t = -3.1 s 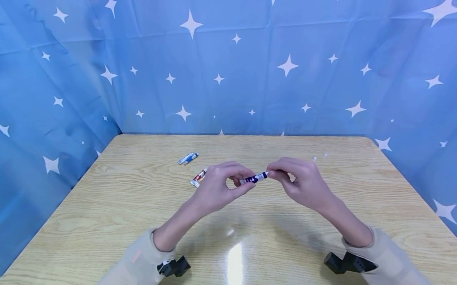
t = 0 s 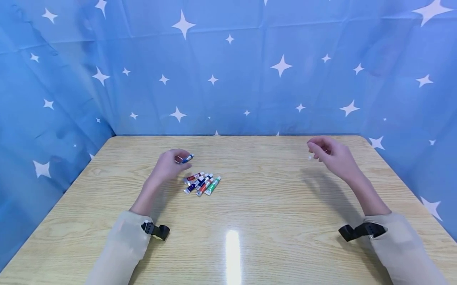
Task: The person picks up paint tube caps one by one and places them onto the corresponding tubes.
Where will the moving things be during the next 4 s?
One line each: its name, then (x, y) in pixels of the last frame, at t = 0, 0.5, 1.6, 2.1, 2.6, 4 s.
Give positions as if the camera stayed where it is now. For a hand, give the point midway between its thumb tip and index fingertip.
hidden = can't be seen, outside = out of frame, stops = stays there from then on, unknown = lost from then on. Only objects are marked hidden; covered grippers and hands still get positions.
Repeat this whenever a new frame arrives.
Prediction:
blue paint tube: (186, 160) (186, 160) (189, 165) (191, 165) (199, 166) (229, 184)
small white tube cap: (319, 155) (319, 155) (318, 155) (318, 153) (307, 150) (252, 176)
left hand: (195, 161) (194, 160) (193, 167) (196, 167) (205, 168) (235, 186)
right hand: (316, 145) (324, 140) (326, 155) (325, 153) (312, 149) (262, 178)

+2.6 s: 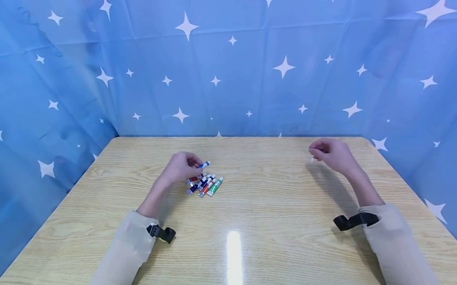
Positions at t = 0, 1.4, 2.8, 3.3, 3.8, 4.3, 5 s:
blue paint tube: (202, 166) (232, 184) (241, 189) stops
small white tube cap: (310, 151) (257, 176) (254, 185) stops
left hand: (208, 169) (238, 187) (247, 191) stops
right hand: (315, 150) (265, 179) (261, 187) stops

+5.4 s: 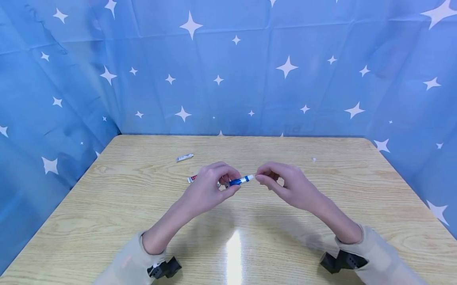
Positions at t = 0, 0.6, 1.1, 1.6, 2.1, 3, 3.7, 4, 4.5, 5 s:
blue paint tube: (238, 181) (217, 172) (206, 177) (204, 184) (197, 192) stops
small white tube cap: (251, 177) (227, 168) (215, 173) (211, 178) (207, 184) stops
left hand: (245, 185) (224, 176) (213, 180) (210, 187) (206, 178) (188, 158) (191, 157) (190, 160) (189, 164) (195, 163)
right hand: (264, 180) (278, 166) (289, 167) (297, 163) (306, 157) (324, 148) (319, 157) (319, 159) (320, 160) (318, 156)

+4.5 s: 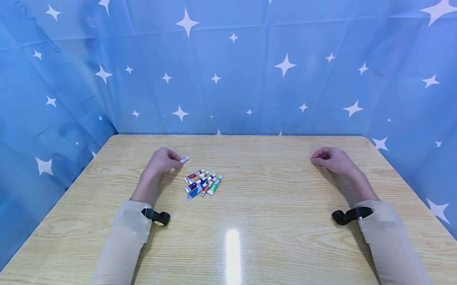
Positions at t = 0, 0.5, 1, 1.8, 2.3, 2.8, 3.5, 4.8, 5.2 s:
white paint tube: (183, 161) (189, 159) (203, 156) (233, 167) (243, 175) (245, 177) (249, 178) (247, 174) (247, 174)
small white tube cap: (311, 159) (310, 154) (299, 151) (271, 160) (261, 170) stops
left hand: (187, 164) (193, 163) (208, 160) (237, 171) (247, 178) (250, 179) (255, 181) (251, 177) (251, 178)
right hand: (319, 159) (317, 155) (305, 152) (278, 162) (269, 172) (268, 174) (273, 176) (269, 172) (269, 173)

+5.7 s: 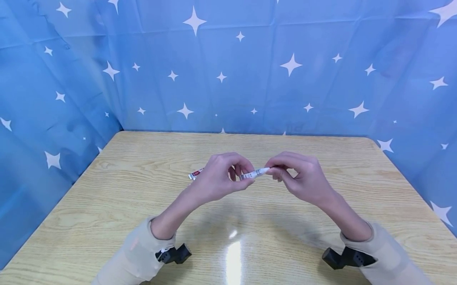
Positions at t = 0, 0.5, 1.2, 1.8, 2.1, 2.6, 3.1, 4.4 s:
white paint tube: (253, 173) (253, 172) (246, 173) (232, 172) (218, 169) (207, 167) (197, 172) (193, 175)
small white tube cap: (266, 169) (266, 168) (258, 169) (245, 167) (229, 165) (216, 163) (207, 169) (203, 169)
left hand: (257, 178) (259, 176) (252, 175) (239, 174) (226, 172) (213, 171) (203, 174) unknown
right hand: (273, 170) (273, 169) (267, 172) (271, 171) (277, 171) (288, 173) (294, 172) unknown

